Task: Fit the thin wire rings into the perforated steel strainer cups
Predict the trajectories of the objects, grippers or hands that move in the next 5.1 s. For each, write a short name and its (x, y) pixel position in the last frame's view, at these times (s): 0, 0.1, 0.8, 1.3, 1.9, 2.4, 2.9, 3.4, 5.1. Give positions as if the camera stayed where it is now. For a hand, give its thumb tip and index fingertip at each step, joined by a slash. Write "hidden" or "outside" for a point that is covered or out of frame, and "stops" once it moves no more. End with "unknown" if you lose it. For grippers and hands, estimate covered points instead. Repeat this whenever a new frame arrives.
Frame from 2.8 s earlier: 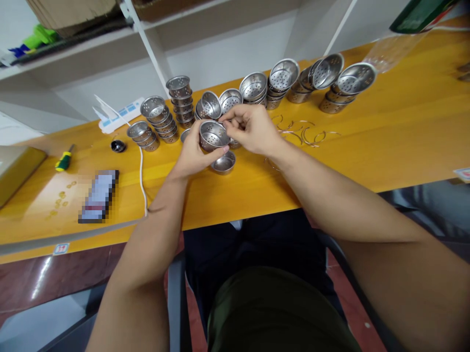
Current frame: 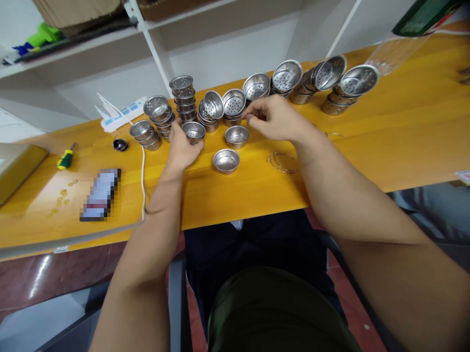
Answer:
perforated steel strainer cup: (226, 161) (226, 161) (221, 140) (217, 139) (218, 134) (220, 137) (218, 137) (216, 138) (186, 120)
thin wire ring: hidden hidden hidden (251, 152) (247, 114) (229, 123) (222, 129) (220, 132) hidden
right hand: (240, 126)/(243, 123) (247, 130)/(249, 128) (266, 158)/(272, 159) (253, 153)/(256, 155) (243, 115)/(247, 118) (217, 122)/(222, 122) (217, 127)/(218, 124) (214, 127)/(217, 130) (238, 107)/(241, 114)

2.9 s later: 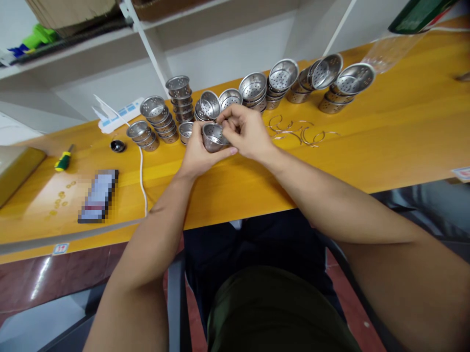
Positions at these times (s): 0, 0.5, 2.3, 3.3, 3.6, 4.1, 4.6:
perforated steel strainer cup: (215, 137) (213, 138) (184, 120) (187, 125) stops
perforated steel strainer cup: (235, 136) (235, 136) (235, 136) (219, 130) (222, 143) (221, 144) (215, 135)
thin wire ring: hidden hidden hidden hidden (252, 149) (244, 149) (232, 118)
left hand: (235, 153)/(214, 125) (229, 147)/(214, 129) (199, 127)/(175, 107) (231, 145)/(214, 119) (230, 154)/(221, 135) (230, 155)/(221, 138) (229, 146)/(214, 125)
right hand: (214, 127)/(215, 124) (210, 127)/(214, 130) (235, 107)/(238, 113) (230, 138)/(227, 128) (261, 148)/(258, 149) (247, 145)/(247, 146) (221, 116)/(227, 121)

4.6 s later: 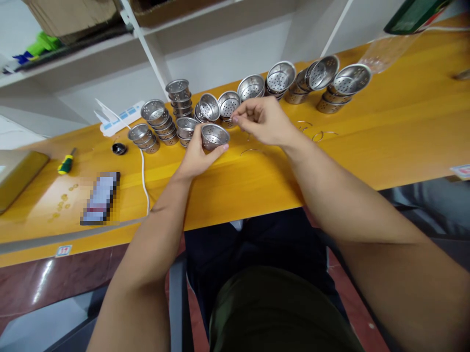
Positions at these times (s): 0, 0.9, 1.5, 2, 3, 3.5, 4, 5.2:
thin wire ring: (231, 120) (224, 128) (222, 128) (221, 128) (225, 130) (221, 132) (218, 139) (215, 135)
left hand: (229, 148)/(213, 126) (224, 156)/(214, 125) (225, 160)/(212, 125) (224, 159)/(213, 127) (227, 158)/(217, 128) (229, 154)/(217, 130) (228, 154)/(216, 126) (221, 148)/(208, 119)
right hand: (220, 118)/(226, 123) (213, 128)/(219, 128) (211, 126)/(220, 127) (212, 128)/(220, 129) (213, 131)/(223, 130) (210, 127)/(221, 129) (215, 151)/(223, 138) (212, 149)/(213, 139)

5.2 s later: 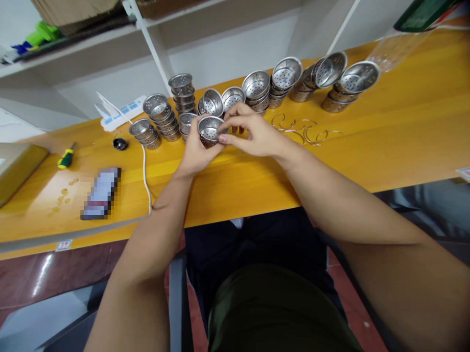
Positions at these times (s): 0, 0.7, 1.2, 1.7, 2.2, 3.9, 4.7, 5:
perforated steel strainer cup: (211, 130) (235, 132) (227, 133) stops
perforated steel strainer cup: (211, 103) (211, 103) (211, 103) (210, 101) (214, 89) stops
perforated steel strainer cup: (180, 83) (180, 83) (180, 83) (180, 83) (180, 83) hidden (246, 105) (256, 117)
perforated steel strainer cup: hidden hidden hidden hidden hidden hidden (233, 114) (251, 129)
left hand: (224, 145)/(211, 116) (200, 130)/(178, 108) (199, 139)/(185, 119) (201, 138)/(189, 120) (202, 142)/(188, 122) (198, 121)/(182, 108) (223, 150)/(214, 129) (216, 155)/(209, 128)
right hand: (215, 146)/(216, 136) (226, 147)/(230, 123) (221, 140)/(229, 120) (212, 115)/(213, 116) (212, 102)/(212, 104) unknown

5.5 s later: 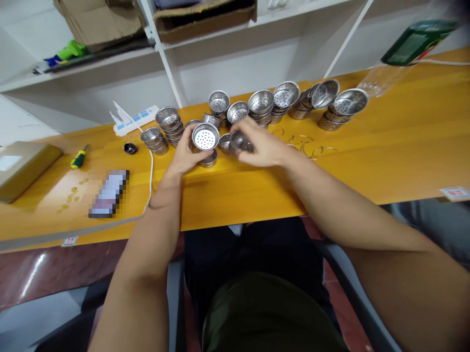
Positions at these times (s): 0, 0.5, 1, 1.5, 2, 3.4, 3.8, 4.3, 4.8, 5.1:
perforated steel strainer cup: (240, 143) (231, 169) stops
perforated steel strainer cup: (205, 137) (204, 135) (202, 135) (202, 134) (207, 137) (225, 144) (225, 143) (223, 145) (221, 142) (221, 142)
thin wire ring: hidden hidden (255, 166) (241, 144) (249, 119) (232, 137) (231, 136) (228, 141) (228, 145) (227, 145)
left hand: (214, 156)/(202, 127) (212, 154)/(201, 124) (212, 146)/(199, 124) (212, 149)/(200, 123) (218, 152)/(205, 123) (233, 162)/(223, 133) stops

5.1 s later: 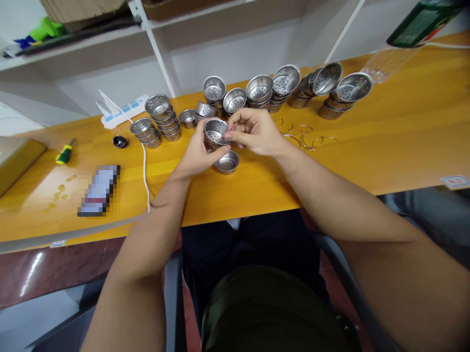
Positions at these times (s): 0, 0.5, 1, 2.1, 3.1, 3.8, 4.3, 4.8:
perforated steel strainer cup: (216, 133) (216, 133) (216, 133) (210, 126) (190, 126) (193, 135) (204, 143) hidden
perforated steel strainer cup: (204, 150) (204, 150) (204, 150) (204, 150) (204, 150) (211, 153) (219, 151) (207, 128)
left hand: (229, 152)/(220, 122) (229, 151)/(220, 123) (229, 152)/(219, 124) (221, 144)/(208, 111) (204, 136)/(186, 120) (199, 142)/(186, 127) (219, 166)/(216, 137) (221, 145)/(201, 115)
right hand: (221, 142)/(229, 132) (219, 145)/(228, 132) (221, 145)/(229, 133) (216, 139)/(214, 133) (216, 140)/(211, 129) (219, 155)/(219, 158) (237, 131)/(233, 129) (267, 137)/(270, 139)

